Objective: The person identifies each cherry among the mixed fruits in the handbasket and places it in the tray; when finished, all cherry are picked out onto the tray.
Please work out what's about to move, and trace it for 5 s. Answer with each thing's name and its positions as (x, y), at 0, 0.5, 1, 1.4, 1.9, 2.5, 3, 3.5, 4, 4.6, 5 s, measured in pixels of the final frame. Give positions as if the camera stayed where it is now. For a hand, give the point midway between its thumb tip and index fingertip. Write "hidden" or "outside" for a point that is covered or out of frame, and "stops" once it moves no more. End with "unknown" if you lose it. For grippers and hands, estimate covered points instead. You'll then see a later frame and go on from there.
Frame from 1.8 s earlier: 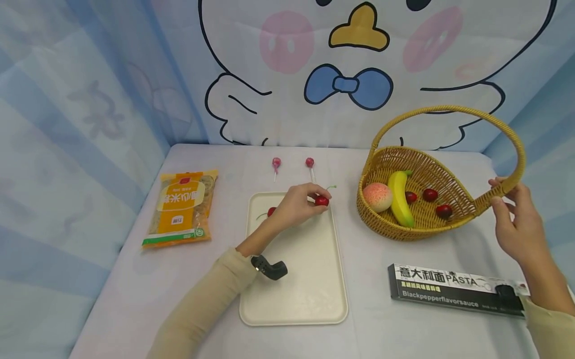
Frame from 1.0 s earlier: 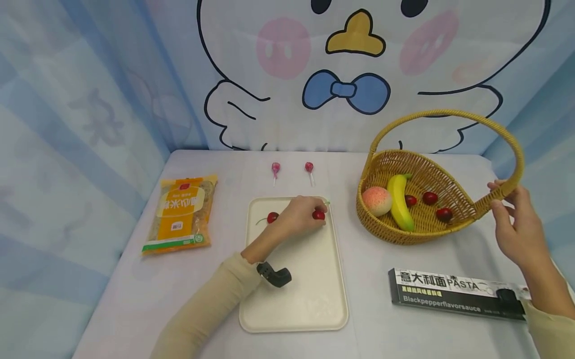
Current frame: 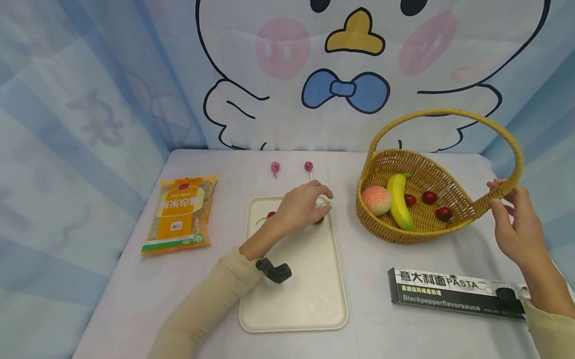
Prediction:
left hand: (332, 203) (353, 199) (374, 193) (396, 192) (423, 196) (443, 201) (456, 204) (463, 191) (461, 193) (464, 204) (459, 210)

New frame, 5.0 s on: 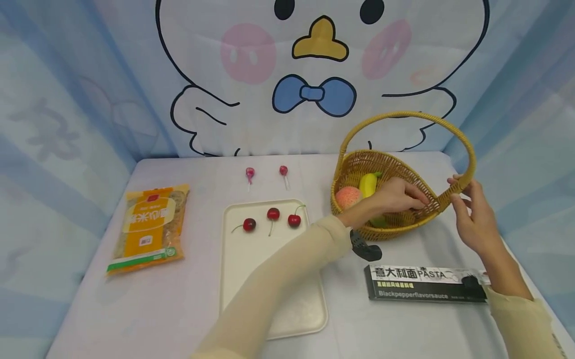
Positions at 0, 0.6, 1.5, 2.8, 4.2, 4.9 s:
red cherry with green stem: (413, 209) (406, 205) (387, 205) (317, 218) (250, 253) (247, 249)
left hand: (424, 205) (414, 208) (396, 210) (328, 223) (261, 254) (260, 248)

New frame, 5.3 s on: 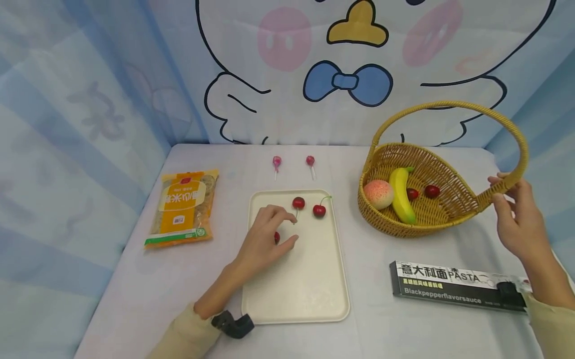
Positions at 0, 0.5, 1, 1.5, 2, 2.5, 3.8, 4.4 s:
left hand: (297, 229) (320, 223) (351, 214) (380, 216) (401, 211) (426, 206) (442, 193) (457, 161)

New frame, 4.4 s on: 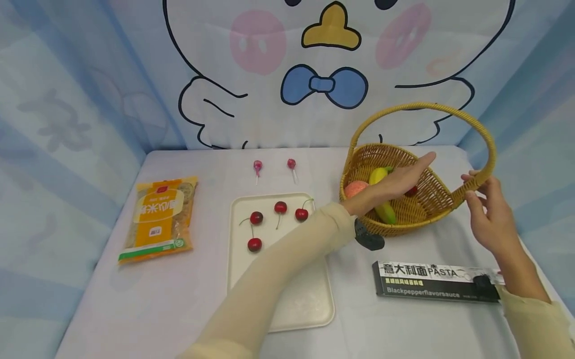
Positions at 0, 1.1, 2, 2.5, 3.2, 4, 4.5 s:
red cherry with green stem: (411, 190) hidden (432, 184) (421, 185) (403, 191) (350, 196) (315, 203)
left hand: (431, 160) (435, 164) (442, 188) (433, 190) (413, 197) (361, 202) (325, 208)

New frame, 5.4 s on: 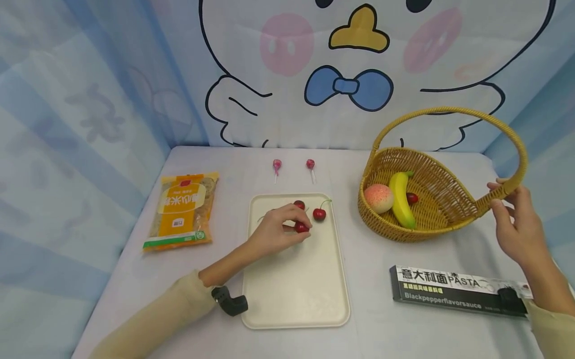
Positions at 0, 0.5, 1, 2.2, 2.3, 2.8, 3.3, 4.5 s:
red cherry with green stem: (301, 226) (298, 233) (292, 239) hidden hidden hidden hidden (285, 240)
left hand: (311, 231) (309, 238) (307, 243) (326, 230) (329, 229) (354, 220) (387, 209) (446, 190)

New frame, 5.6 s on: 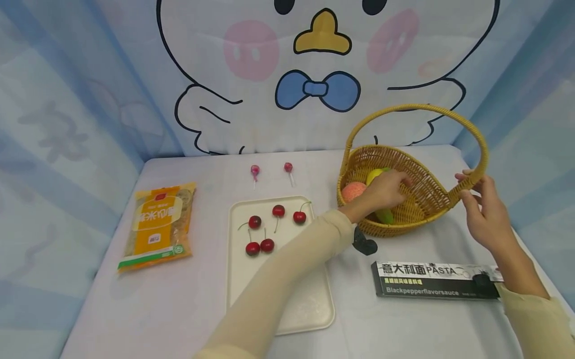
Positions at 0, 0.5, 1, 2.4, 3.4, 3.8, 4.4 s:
red cherry with green stem: hidden hidden hidden hidden (396, 193) (382, 199) (349, 207)
left hand: (409, 191) (406, 196) (406, 197) (411, 200) (403, 197) (390, 201) (354, 209)

